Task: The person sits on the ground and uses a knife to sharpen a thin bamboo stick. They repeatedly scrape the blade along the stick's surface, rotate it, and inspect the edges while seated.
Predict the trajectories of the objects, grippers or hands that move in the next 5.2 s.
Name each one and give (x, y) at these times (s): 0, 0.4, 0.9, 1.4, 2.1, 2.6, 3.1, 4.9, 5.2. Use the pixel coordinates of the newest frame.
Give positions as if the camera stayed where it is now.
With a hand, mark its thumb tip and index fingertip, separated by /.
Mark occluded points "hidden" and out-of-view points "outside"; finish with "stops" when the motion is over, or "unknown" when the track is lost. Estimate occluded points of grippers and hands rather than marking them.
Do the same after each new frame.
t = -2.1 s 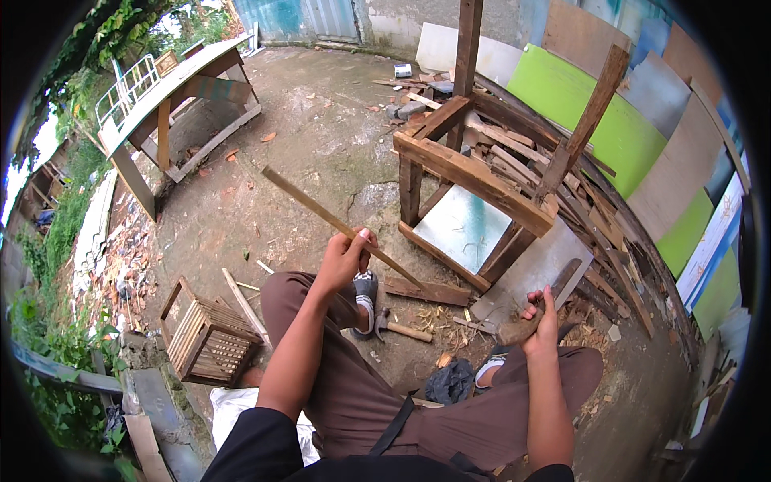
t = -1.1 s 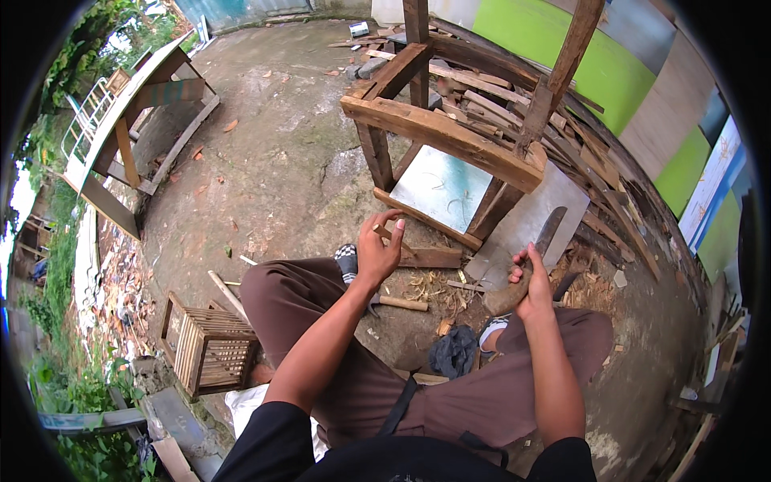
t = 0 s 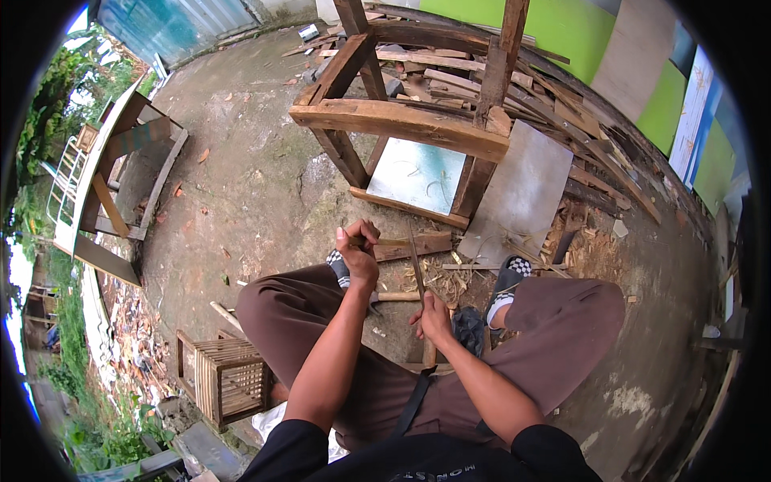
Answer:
thin bamboo stick: (383, 242) (371, 237) (372, 225) (379, 227) (377, 230) (377, 230) (374, 229) (364, 231) (363, 230)
large knife with wooden handle: (420, 284) (419, 283) (410, 279) (418, 279) (409, 269) (401, 265) (415, 277) (430, 285) (432, 284)
left hand: (335, 228)/(369, 243) (328, 230)/(350, 248) (326, 216)/(350, 229) (306, 216)/(338, 229) (314, 219)/(339, 236) (321, 224)/(345, 243) (312, 218)/(337, 234) (299, 222)/(312, 233) (301, 219)/(313, 229)
right hand: (427, 291)/(419, 290) (418, 292)/(419, 283) (417, 293)/(418, 281) (419, 296)/(420, 284) (414, 291)/(414, 277) (411, 292)/(411, 275) (422, 293)/(423, 280) (424, 295)/(425, 285) (431, 293)/(431, 291)

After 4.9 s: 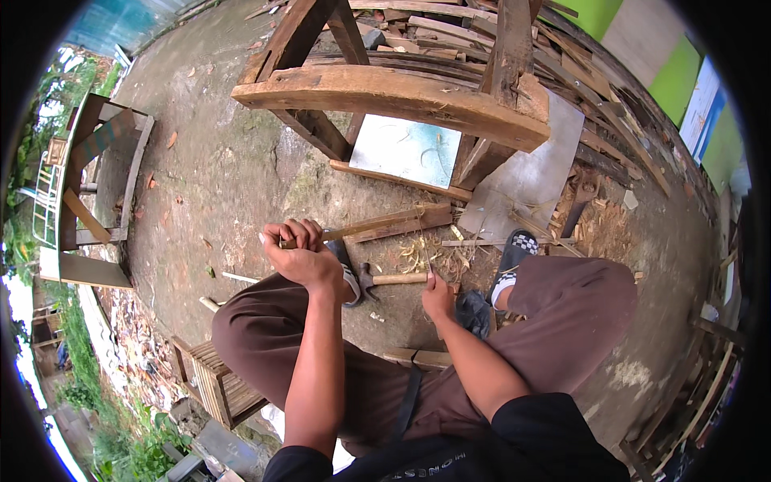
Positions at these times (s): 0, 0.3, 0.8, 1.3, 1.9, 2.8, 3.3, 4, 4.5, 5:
large knife with wooden handle: (430, 265) (433, 261) (401, 253) (434, 262) (394, 244) (396, 241) (386, 243) (405, 240) (380, 241) (411, 242)
left hand: (267, 231)/(286, 242) (269, 226)/(285, 237) (270, 229)/(303, 246) (268, 226)/(303, 244) (261, 227)/(297, 243) (256, 235)/(296, 250) unknown
right hand: (424, 277)/(424, 264) (432, 273)/(431, 269) (413, 272)/(412, 259) (431, 271)/(430, 269) (409, 263)/(406, 252) (401, 261)/(401, 243) (400, 261)/(400, 241) (407, 264)/(408, 245) (397, 262)/(396, 242) (416, 261)/(418, 249)

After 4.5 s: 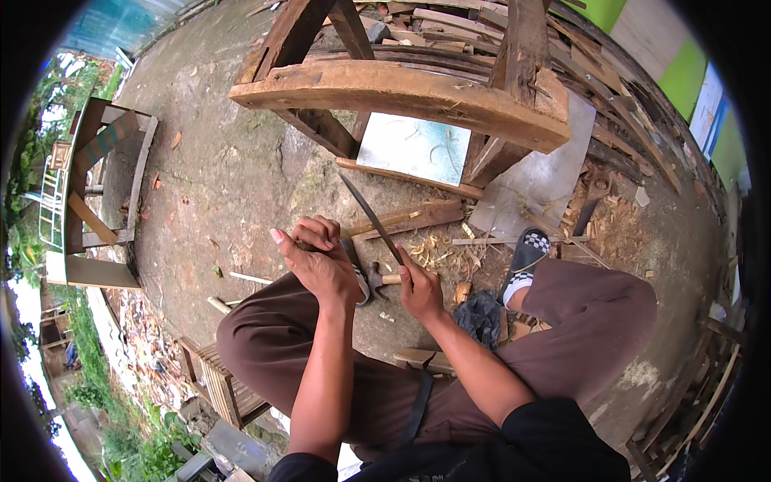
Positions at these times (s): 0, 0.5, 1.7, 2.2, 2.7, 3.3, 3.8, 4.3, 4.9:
thin bamboo stick: (354, 230) (362, 230) (356, 224) (360, 222) (362, 228) (366, 229) (367, 230) (364, 232) (335, 253)
large knife with wooden handle: (389, 243) (421, 244) (412, 235) (436, 250) (414, 252) (420, 253) (428, 254) (437, 250) (529, 262)
left hand: (271, 233)/(320, 253) (278, 231)/(324, 251) (271, 228)/(319, 248) (271, 225)/(318, 244) (276, 227)/(324, 248) (280, 224)/(326, 245) (278, 224)/(325, 243) (274, 225)/(319, 244) (182, 282)/(213, 282)
right hand: (407, 265)/(406, 244) (426, 263)/(429, 250) (420, 252)/(421, 237) (432, 263)/(433, 251) (428, 272)/(427, 258) (435, 269)/(437, 260) (438, 271)/(439, 262) (442, 266)/(441, 265) (526, 276)/(516, 284)

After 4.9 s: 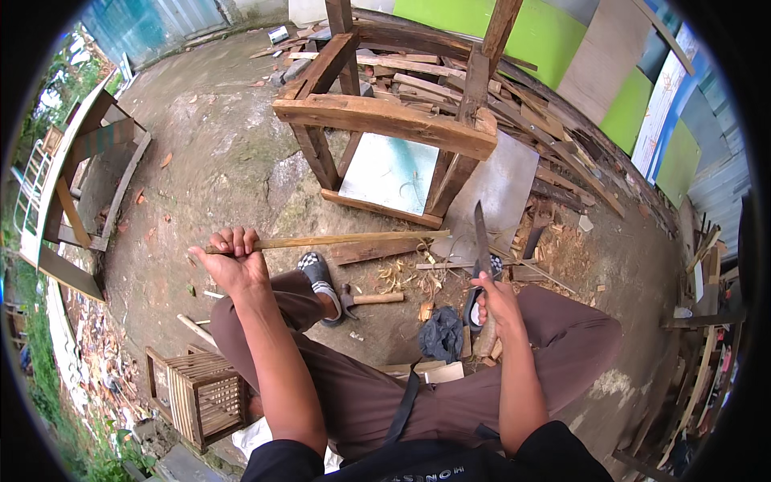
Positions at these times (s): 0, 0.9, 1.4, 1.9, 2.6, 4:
thin bamboo stick: (331, 240) (386, 237) (415, 234) (411, 161) (319, 238) (301, 268)
large knife with wooden handle: (484, 263) (539, 248) (536, 261) (503, 267) (309, 294) (292, 326)
left hand: (189, 249)/(223, 248) (210, 225)/(232, 242) (216, 224)/(251, 194) (458, 256)/(458, 241) (328, 331)/(335, 329) (322, 368)/(320, 352)
right hand: (482, 273)/(475, 284) (531, 243)/(521, 247) (527, 254)/(520, 256) (488, 277)/(482, 276) (369, 312)/(371, 292) (334, 325)/(339, 314)

